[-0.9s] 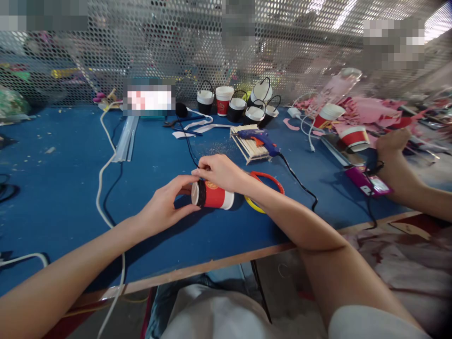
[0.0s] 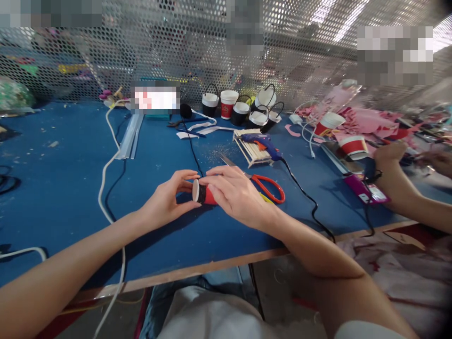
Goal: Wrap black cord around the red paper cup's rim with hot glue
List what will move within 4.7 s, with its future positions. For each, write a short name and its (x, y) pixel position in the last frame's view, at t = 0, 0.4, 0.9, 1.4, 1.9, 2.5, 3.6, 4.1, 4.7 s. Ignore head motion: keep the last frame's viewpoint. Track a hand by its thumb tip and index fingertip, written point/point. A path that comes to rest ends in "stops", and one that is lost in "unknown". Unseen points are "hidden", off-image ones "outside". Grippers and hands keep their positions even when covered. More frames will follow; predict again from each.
red and white paper cup: (209, 193) (212, 188) (212, 184) (210, 191) (213, 194) (214, 201) (207, 186) (205, 183) (203, 180)
blue hot glue gun: (263, 143) (263, 143) (263, 143) (263, 143) (263, 143) (263, 143) (267, 127) (242, 166) (239, 183)
left hand: (200, 205)/(198, 177) (198, 202)/(198, 173) (192, 184)/(195, 171) (197, 196)/(196, 176) (199, 205)/(199, 176) (199, 209)/(206, 180) (193, 197)/(198, 172) (191, 195)/(196, 171) (191, 194)/(195, 170)
right hand: (215, 184)/(202, 180) (217, 180)/(211, 169) (213, 182)/(210, 175) (209, 192)/(207, 171) (218, 165)/(197, 174) (197, 150)/(187, 170) (261, 144)/(265, 136) (236, 181)/(238, 182) (236, 192)/(241, 193)

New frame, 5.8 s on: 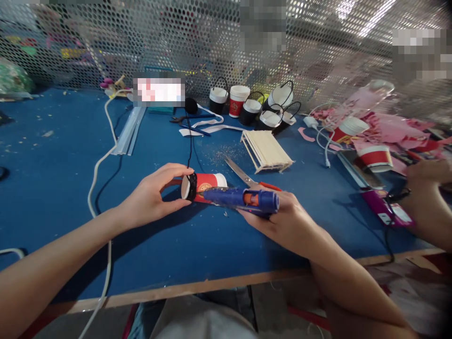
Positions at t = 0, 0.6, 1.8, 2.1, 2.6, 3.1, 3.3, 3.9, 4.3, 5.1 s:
red and white paper cup: (203, 186) (204, 190) (207, 194) (208, 194) (206, 192) (206, 192) (207, 193) (207, 188) (207, 189) (212, 199)
blue hot glue gun: (244, 199) (248, 192) (252, 184) (247, 180) (250, 187) (250, 187) (249, 184) (292, 128) (275, 141) (281, 150)
black cord: (191, 149) (191, 151) (193, 152) (194, 151) (194, 151) (194, 151) (194, 151) (194, 151) (194, 151) (196, 159)
left hand: (188, 202)/(194, 174) (187, 200)/(197, 176) (187, 200)/(202, 179) (187, 200)/(202, 180) (187, 199)/(199, 177) (187, 199)/(200, 178) (186, 199)/(199, 178) (193, 200)/(194, 174) (193, 202)/(195, 174) (193, 212)/(197, 174)
right hand: (244, 207)/(247, 208) (243, 203)/(251, 205) (245, 199)/(244, 194) (243, 193)/(240, 191) (244, 201)/(252, 203) (245, 201)/(253, 203) (245, 196)/(246, 196) (283, 139)/(291, 153) (276, 144)/(283, 151) (192, 163)/(192, 170)

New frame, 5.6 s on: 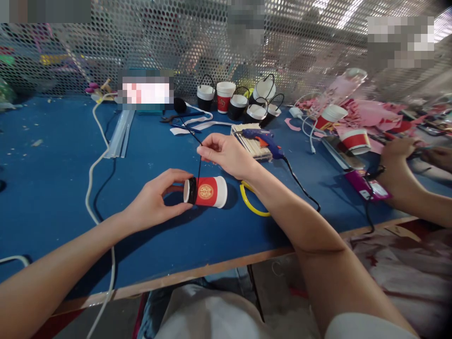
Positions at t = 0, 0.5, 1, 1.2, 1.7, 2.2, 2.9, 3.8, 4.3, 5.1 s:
black cord: (201, 149) (197, 155) (192, 159) (192, 159) (192, 158) (193, 157) (187, 157) (186, 155) (186, 151) (175, 148)
right hand: (196, 150)/(203, 153) (193, 158)/(199, 161) (193, 167)/(198, 170) (193, 167)/(198, 171) (192, 167)/(197, 170) (193, 163)/(199, 167) (191, 168)/(196, 172) (190, 167)/(194, 172) (188, 163)/(193, 167) (174, 154)/(181, 161)

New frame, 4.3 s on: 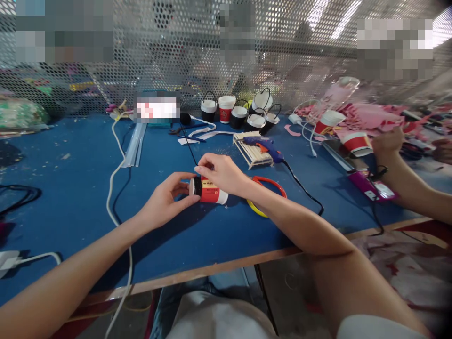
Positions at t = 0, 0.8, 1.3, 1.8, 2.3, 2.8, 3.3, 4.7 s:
blue hot glue gun: (263, 146) (263, 146) (263, 146) (263, 139) (254, 146) (240, 181) (237, 186) (241, 184)
black cord: (194, 158) (184, 156) (191, 154) stops
right hand: (196, 168)/(200, 172) (183, 161)/(189, 167) (276, 137)/(275, 139) (270, 149)/(274, 143) (250, 169)/(245, 164) (235, 192)/(242, 193) (236, 196)/(240, 193) (239, 194)/(241, 193)

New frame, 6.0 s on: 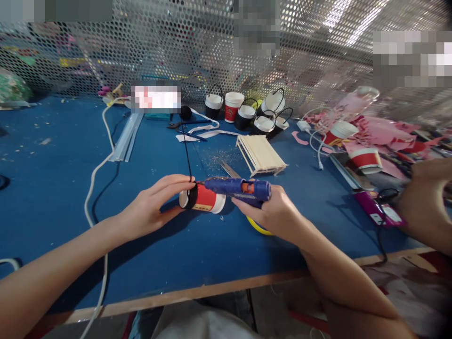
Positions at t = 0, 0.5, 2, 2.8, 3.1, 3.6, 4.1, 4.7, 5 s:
blue hot glue gun: (240, 190) (242, 191) (239, 204) (238, 205) (240, 201) (242, 197) (238, 191) (261, 147) (266, 138)
left hand: (183, 202)/(196, 187) (183, 202)/(195, 186) (188, 207)/(190, 180) (190, 205)/(189, 182) (190, 207)/(190, 182) (188, 209)/(191, 182) (186, 207)/(193, 185) (186, 204)/(190, 181) (186, 203)/(188, 179)
right hand: (238, 201)/(241, 202) (240, 202)/(239, 203) (238, 215)/(243, 214) (239, 217)/(241, 215) (238, 213)/(245, 213) (238, 210)/(244, 208) (234, 201)/(243, 207) (253, 160)/(257, 165) (264, 143)/(270, 156)

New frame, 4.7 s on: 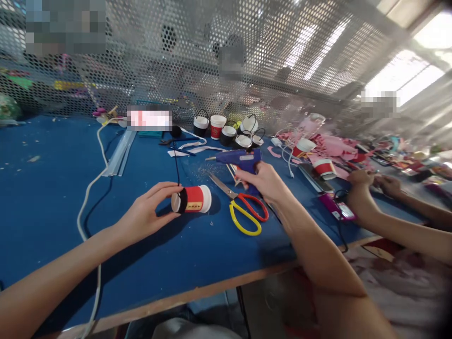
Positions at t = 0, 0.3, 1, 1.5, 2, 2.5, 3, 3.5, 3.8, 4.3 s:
red and white paper cup: (192, 200) (191, 199) (194, 202) (193, 201) (197, 206) stops
blue hot glue gun: (239, 160) (245, 152) (249, 165) stops
black cord: (177, 166) (177, 166) (180, 169) (198, 165) (194, 169) (192, 172) (191, 170) (187, 171) stops
left hand: (180, 211)/(183, 190) (179, 210)/(181, 188) (180, 212)/(186, 193) (181, 213)/(186, 188) (181, 218)/(189, 194) (185, 216)/(189, 195) (184, 218)/(192, 198) (183, 215)/(189, 192) (186, 210)/(185, 190) (184, 215)/(188, 195)
right hand: (234, 170)/(239, 174) (244, 157)/(250, 167) (174, 174)/(194, 187) (192, 164)/(201, 172) (189, 167)/(201, 173) (186, 170)/(199, 177) (186, 172)/(197, 178) (184, 176)/(193, 183) (182, 179)/(191, 185) (183, 181)/(189, 185)

